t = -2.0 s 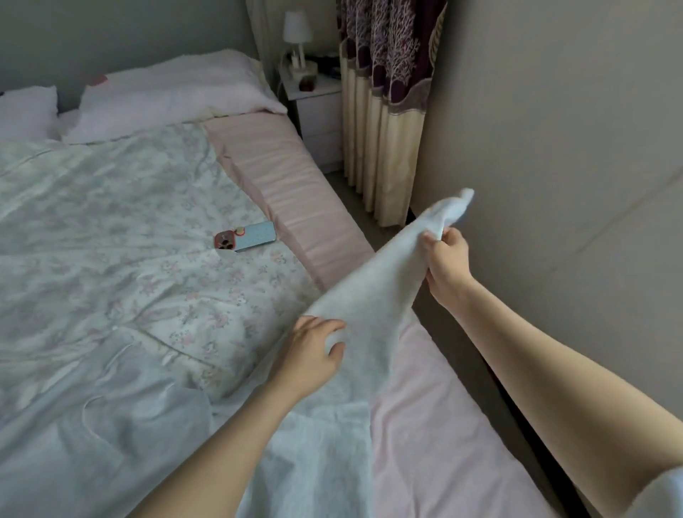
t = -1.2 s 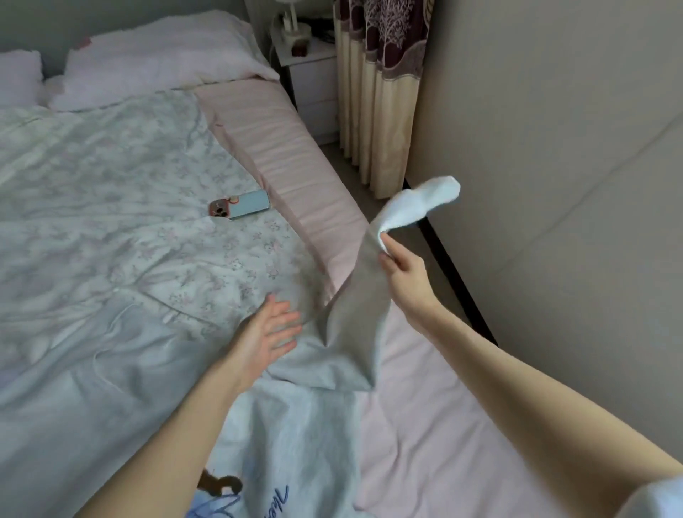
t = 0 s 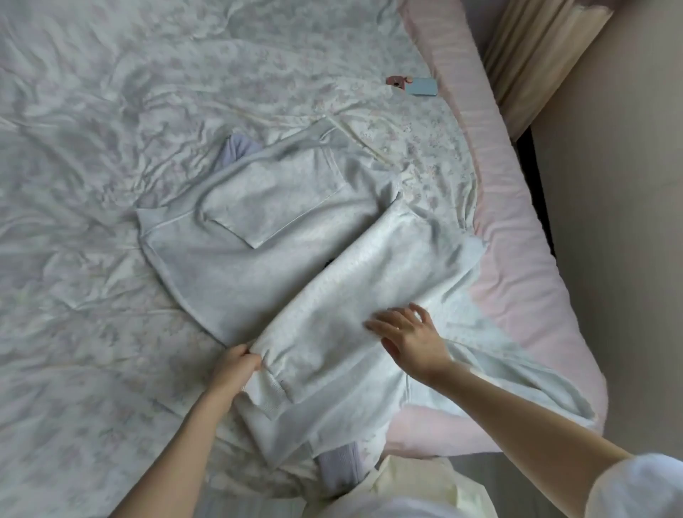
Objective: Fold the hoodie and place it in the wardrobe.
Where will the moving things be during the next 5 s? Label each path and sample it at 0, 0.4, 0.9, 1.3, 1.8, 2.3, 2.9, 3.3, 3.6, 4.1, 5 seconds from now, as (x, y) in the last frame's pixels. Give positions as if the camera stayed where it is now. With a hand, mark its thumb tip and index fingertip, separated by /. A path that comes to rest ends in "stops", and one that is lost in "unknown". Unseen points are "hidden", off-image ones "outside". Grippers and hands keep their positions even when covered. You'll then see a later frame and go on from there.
light grey hoodie: (309, 288) (324, 286) (339, 278) (334, 267) (330, 218) (325, 182) (321, 223) (311, 250) (322, 259) (333, 268) (357, 282)
left hand: (265, 362)/(270, 359) (309, 315)/(299, 301) (391, 223)/(378, 227) (352, 197)/(349, 199) (307, 138)/(297, 123) (323, 117)/(315, 121) (310, 183)/(311, 173) (325, 196)/(320, 179) (393, 313)/(397, 285) (400, 339)/(398, 306) (503, 361)/(492, 357)
right hand: (383, 335)/(368, 326) (423, 322)/(414, 306) (473, 249)/(484, 253) (463, 222)/(465, 213) (368, 150)/(370, 153) (352, 110)/(344, 113) (342, 181)/(346, 179) (368, 200)/(364, 192) (454, 303)/(456, 286) (545, 411)/(589, 444) (511, 392)/(510, 369)

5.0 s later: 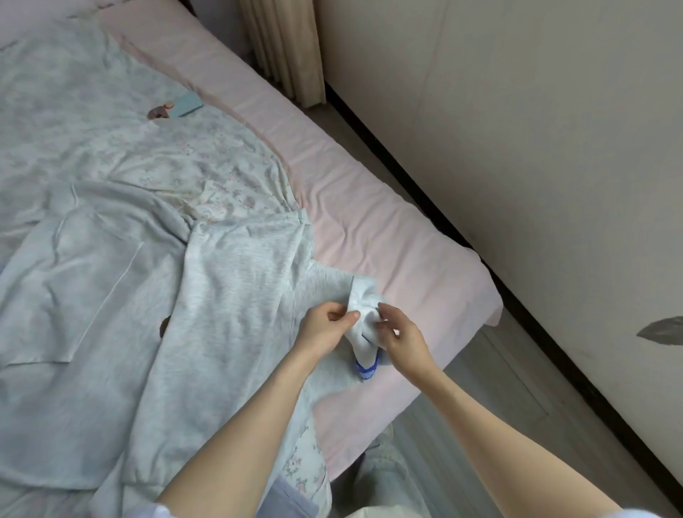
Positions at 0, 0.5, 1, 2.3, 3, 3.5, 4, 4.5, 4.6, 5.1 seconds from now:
light grey hoodie: (171, 336) (161, 342) (42, 360) (133, 341) (160, 373) (89, 352) (77, 338) (86, 336) (91, 335) (91, 331)
left hand: (356, 309)/(351, 311) (264, 288)/(268, 285) (14, 328)/(59, 315) (252, 447)/(226, 410) outside/(210, 474) outside (36, 411)/outside (53, 454)/(91, 458) (44, 477)/(73, 482) (65, 491)/(81, 488)
right hand: (386, 328)/(378, 307) (370, 307)/(371, 320) (40, 274)/(36, 284) (283, 265)/(229, 258) (306, 314)/(290, 314) (129, 248)/(124, 239) (126, 278)/(98, 263) (168, 291)/(160, 275) (176, 281)/(173, 266) (164, 403)/(113, 403)

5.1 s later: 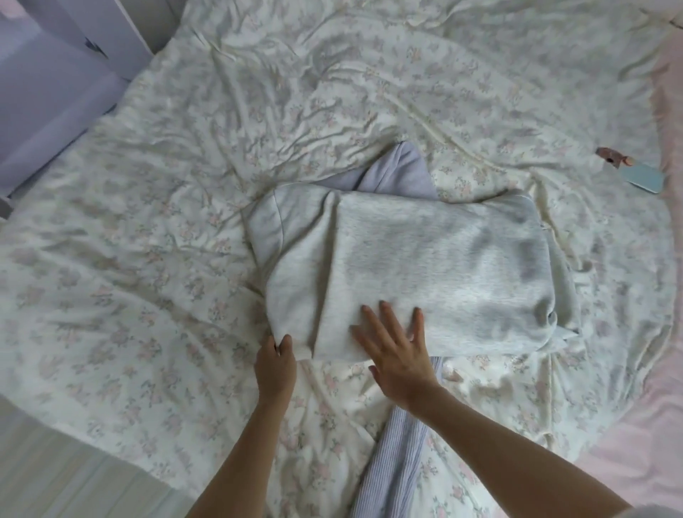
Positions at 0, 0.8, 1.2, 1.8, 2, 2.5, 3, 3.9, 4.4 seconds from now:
light grey hoodie: (411, 272) (401, 270) (401, 272) (401, 272) (400, 273) (397, 276) (394, 277) (404, 279) (418, 282)
left hand: (284, 336)/(288, 345) (276, 354)/(282, 362) (263, 341)/(278, 357) (254, 345)/(258, 347) (231, 354)/(239, 349) (262, 370)/(241, 360) (431, 369)/(427, 324) (414, 360)/(441, 317) (490, 363)/(477, 313)
right hand: (380, 376)/(361, 331) (415, 351)/(395, 334) (395, 351)/(393, 338) (387, 347)/(391, 338) (401, 356)/(392, 335) (421, 357)/(413, 319) (549, 353)/(548, 325) (572, 358)/(569, 358) (534, 311)/(529, 322)

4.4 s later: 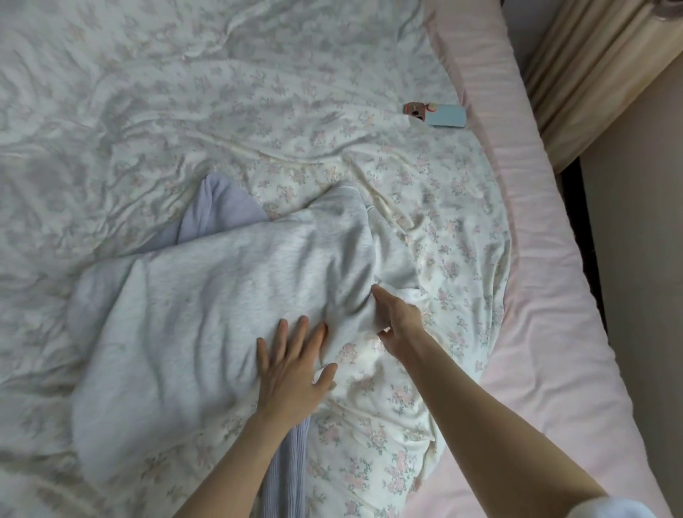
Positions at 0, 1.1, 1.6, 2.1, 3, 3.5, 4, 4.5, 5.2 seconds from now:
light grey hoodie: (240, 315) (94, 363) (157, 351) (184, 344) (190, 342) (167, 349) (168, 355) outside hidden
left hand: (333, 363)/(319, 315) (7, 408)/(40, 409) (95, 434)/(88, 435) (176, 330)/(164, 297) (200, 424)/(185, 376) (141, 386)/(102, 366) (132, 360)/(107, 364) outside unknown
right hand: (368, 289)/(374, 299) (70, 468)/(83, 444) (219, 397)/(224, 382) (195, 338)/(199, 303) (213, 378)/(219, 339) (210, 340)/(237, 296) (187, 341)/(206, 309) outside unknown

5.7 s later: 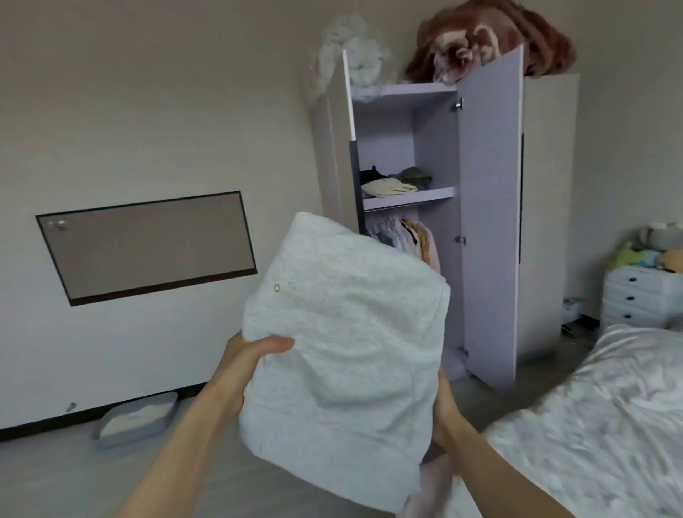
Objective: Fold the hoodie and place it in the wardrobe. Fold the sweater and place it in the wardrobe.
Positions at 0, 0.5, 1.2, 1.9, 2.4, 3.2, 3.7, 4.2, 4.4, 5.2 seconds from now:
light grey hoodie: (344, 358) (266, 347) (331, 274) (406, 247) (444, 203) (382, 184) (388, 179) (395, 180) (395, 180) hidden
left hand: (301, 352)/(293, 328) (261, 321)/(259, 300) (318, 260)/(309, 249) (399, 232)/(395, 221) (435, 194)/(429, 187) (375, 179)/(355, 184) (384, 175)/(380, 173) (388, 197)/(384, 187) (386, 223)/(379, 218) (378, 372)/(371, 380)
right hand: (415, 358)/(399, 360) (299, 332)/(303, 277) (348, 247)/(355, 232) (426, 218)/(433, 218) (459, 182)/(459, 175) (384, 178)/(383, 178) (395, 176)/(393, 173) (404, 195)/(399, 189) (400, 223)/(395, 222) (371, 353)/(374, 362)

